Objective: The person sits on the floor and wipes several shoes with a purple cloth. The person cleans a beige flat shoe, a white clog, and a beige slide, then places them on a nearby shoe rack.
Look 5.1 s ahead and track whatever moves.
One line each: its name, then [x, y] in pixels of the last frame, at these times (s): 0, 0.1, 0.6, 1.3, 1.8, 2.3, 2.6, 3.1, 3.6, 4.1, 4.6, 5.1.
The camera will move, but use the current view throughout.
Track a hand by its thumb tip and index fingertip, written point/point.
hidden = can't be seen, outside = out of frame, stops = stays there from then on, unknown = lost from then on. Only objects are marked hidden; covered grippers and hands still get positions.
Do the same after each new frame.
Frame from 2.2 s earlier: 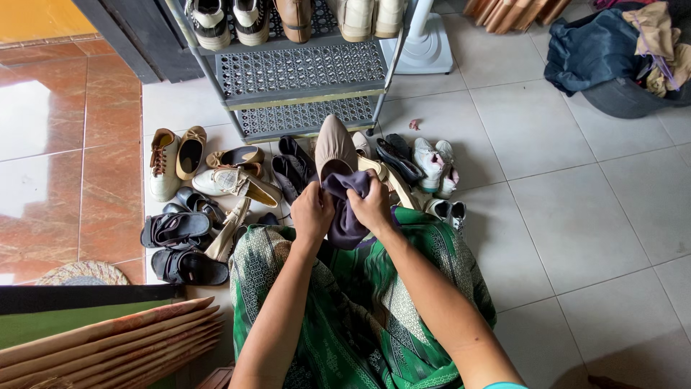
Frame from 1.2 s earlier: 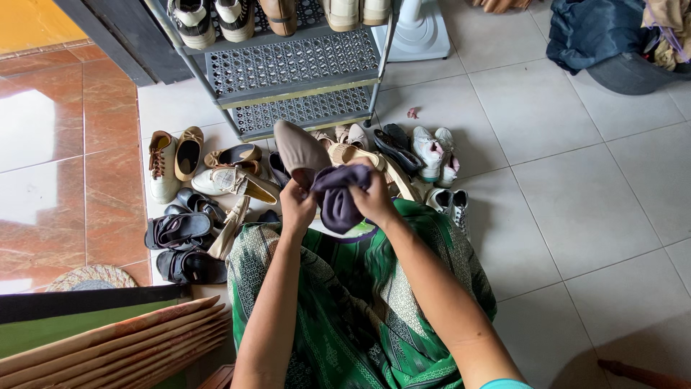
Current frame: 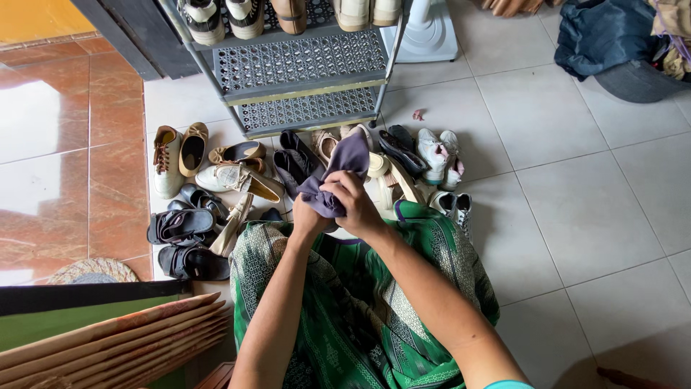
purple cloth: [335, 178] [333, 177] [334, 179] [351, 174] [318, 195] [322, 192] [328, 194] [321, 182] [342, 186] [343, 191] [337, 196] [341, 201]
beige pointed flat shoe: hidden hidden [332, 220] [334, 189] [330, 159] [340, 159] [334, 157] [336, 142] [355, 162] [349, 159] [349, 161] [354, 166]
left hand: [333, 202]/[328, 195] [333, 198]/[327, 190] [330, 205]/[329, 194] [333, 202]/[328, 196] [324, 196]/[320, 193] [330, 196]/[324, 187] [327, 191]/[322, 187] [330, 195]/[321, 183] [336, 205]/[336, 190] [334, 205]/[332, 189] [337, 210]/[331, 194] [338, 205]/[331, 198]
right hand: [335, 204]/[323, 187] [335, 197]/[329, 179] [331, 190]/[334, 170] [367, 175]/[364, 159] [328, 202]/[325, 187] [335, 203]/[333, 176] [343, 202]/[338, 181] [328, 211]/[324, 175] [344, 203]/[345, 171] [348, 205]/[336, 185] [345, 211]/[340, 180] [351, 211]/[347, 189]

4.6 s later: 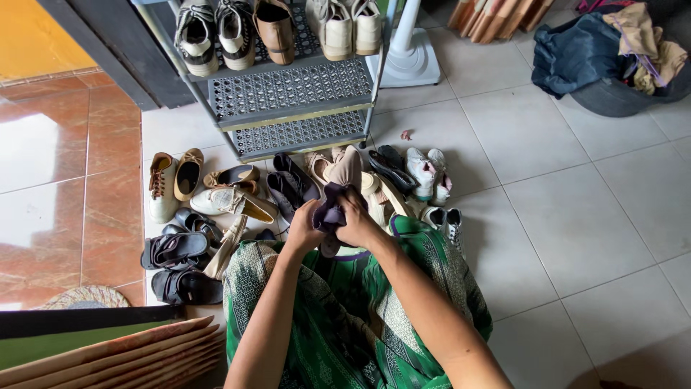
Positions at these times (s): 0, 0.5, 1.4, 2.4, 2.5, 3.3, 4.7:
purple cloth: [330, 210] [335, 215] [353, 195] [331, 210] [335, 206] [343, 198] [365, 196]
beige pointed flat shoe: [342, 176] [347, 181] [325, 180] [316, 169] [322, 169] [343, 178] [331, 210]
left hand: [330, 224]/[324, 208] [331, 219]/[325, 212] [323, 197]/[324, 201] [311, 190]/[318, 198] [314, 193]/[318, 196] [328, 205]/[324, 206] [327, 204]/[321, 214]
right hand: [338, 224]/[333, 195] [344, 224]/[341, 204] [345, 198]/[347, 187] [327, 210]/[331, 196] [333, 201]/[337, 186] [344, 186]/[354, 179] [370, 183]/[373, 175]

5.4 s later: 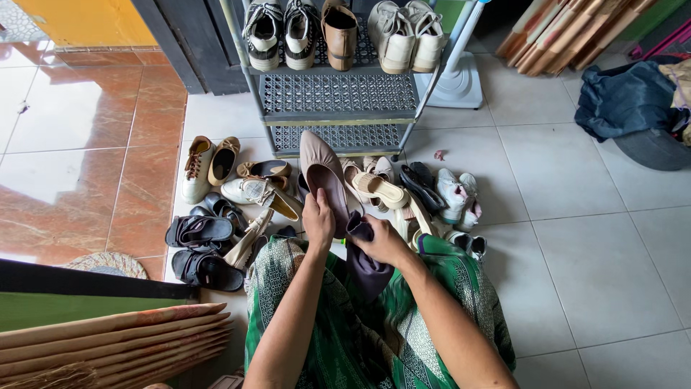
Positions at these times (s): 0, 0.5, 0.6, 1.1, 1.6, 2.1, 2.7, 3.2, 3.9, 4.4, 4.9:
purple cloth: [366, 259] [369, 261] [370, 259] [365, 246] [358, 228] [357, 208] [361, 212] [363, 214] [339, 243] [321, 265] [325, 260]
beige pointed flat shoe: [323, 178] [337, 180] [337, 178] [372, 157] [363, 97] outside outside outside hidden hidden hidden
left hand: [320, 190]/[320, 204] [340, 196]/[339, 198] [342, 197]/[340, 196] [374, 238]/[370, 215] [361, 230]/[365, 215] [350, 221]/[350, 210] unknown
right hand: [351, 237]/[356, 223] [357, 226]/[353, 223] [360, 221]/[354, 218] [373, 200]/[369, 200] [370, 146]/[368, 151] [312, 23]/[318, 45] [282, 14]/[281, 40] [282, 2]/[275, 32] [334, 230]/[330, 229] [347, 272]/[355, 272] [351, 289]/[362, 289]

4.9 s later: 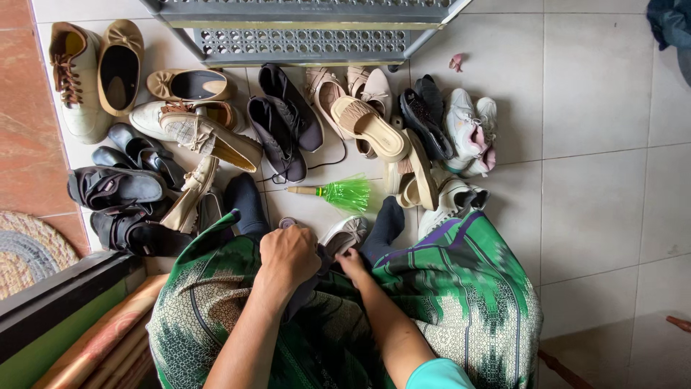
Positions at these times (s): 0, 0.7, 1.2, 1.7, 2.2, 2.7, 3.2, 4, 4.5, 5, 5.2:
purple cloth: [310, 281] [311, 281] [336, 235] [333, 182] [309, 165] [315, 175] [332, 186] [319, 190] [340, 180] [419, 196] [405, 220]
silver-gray ballet flat: [343, 234] [325, 194] stops
silver-gray ballet flat: [207, 211] [207, 211] [207, 211] [207, 211] [226, 221] [227, 215] [305, 176] [318, 150] [335, 152] stops
left hand: [303, 252]/[305, 254] [307, 258]/[311, 257] [330, 245]/[331, 241] [353, 233]/[337, 199] [335, 219]/[315, 176] [338, 224]/[322, 187] [355, 236]/[339, 199] [334, 203]/[311, 188] [343, 237]/[333, 195] [342, 231]/[330, 205] [343, 232]/[331, 206]
right hand: [333, 251]/[345, 244] [328, 253]/[336, 246] [306, 245]/[308, 242] [251, 200]/[250, 200] [235, 186]/[233, 188] [240, 214]/[238, 207] [316, 198]/[319, 195] [347, 184]/[307, 180] [338, 188]/[339, 178] [416, 185]/[439, 183] [405, 206]/[419, 202]

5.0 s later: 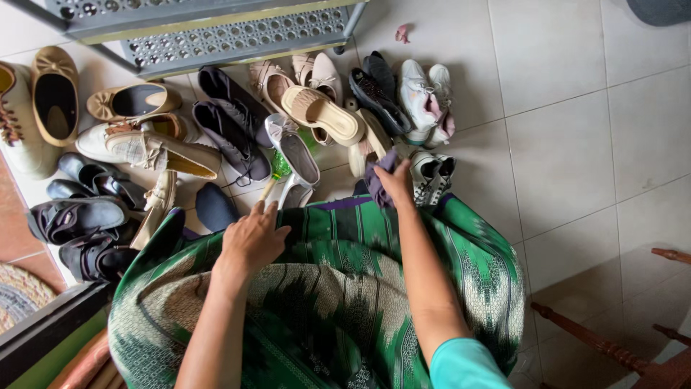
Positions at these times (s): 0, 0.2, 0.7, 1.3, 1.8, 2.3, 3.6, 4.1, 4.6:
purple cloth: [381, 178] [373, 204] [363, 203] [375, 176] [369, 172] [360, 176] [318, 291] [364, 173] [329, 173]
white clog: [361, 158] [361, 158] [361, 158] [395, 156] [394, 154] [375, 160] [280, 149] [291, 173] [281, 178]
cream clog with tan sole: [376, 135] [376, 135] [376, 135] [364, 146] [356, 141] [344, 137] hidden hidden hidden
left hand: [287, 228]/[273, 202] [288, 228]/[275, 204] [291, 230]/[279, 206] [296, 233]/[284, 205] [296, 237]/[286, 206] [307, 229]/[297, 200] [292, 204]/[279, 186] [268, 195]/[255, 195] [254, 188]/[242, 194]
right hand: [375, 167]/[399, 162] [370, 191]/[386, 184] [361, 194]/[361, 190] [373, 157]/[380, 158] [368, 150]/[374, 156] [369, 147]/[365, 153] [303, 243]/[303, 222] [437, 163]/[435, 131] [332, 189]/[351, 167]

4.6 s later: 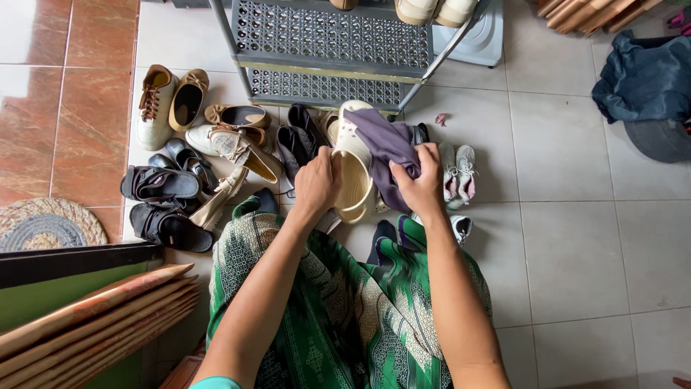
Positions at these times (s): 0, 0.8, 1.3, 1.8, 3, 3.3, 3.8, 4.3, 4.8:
purple cloth: [389, 155] [380, 138] [404, 135] [400, 156] [347, 152] [354, 163] [386, 139] [374, 156] [393, 141]
white clog: [352, 162] [350, 130] [374, 119] [361, 126] [307, 123] [313, 113] [343, 136] [343, 145] [335, 148]
left hand: [339, 156]/[329, 160] [344, 152]/[327, 145] [355, 177]/[349, 137] [366, 178]/[342, 142] [295, 134]/[322, 134] [309, 146]/[326, 141] [347, 161]/[356, 156] [329, 153]/[352, 147] [364, 176]/[361, 177]
right hand: [388, 164]/[403, 154] [369, 181]/[375, 158] [386, 169]/[391, 158] [372, 187]/[389, 146] [343, 181]/[351, 160] [342, 182]/[357, 161] [378, 150]/[392, 130] [368, 166]/[371, 151] [389, 155]/[389, 132]

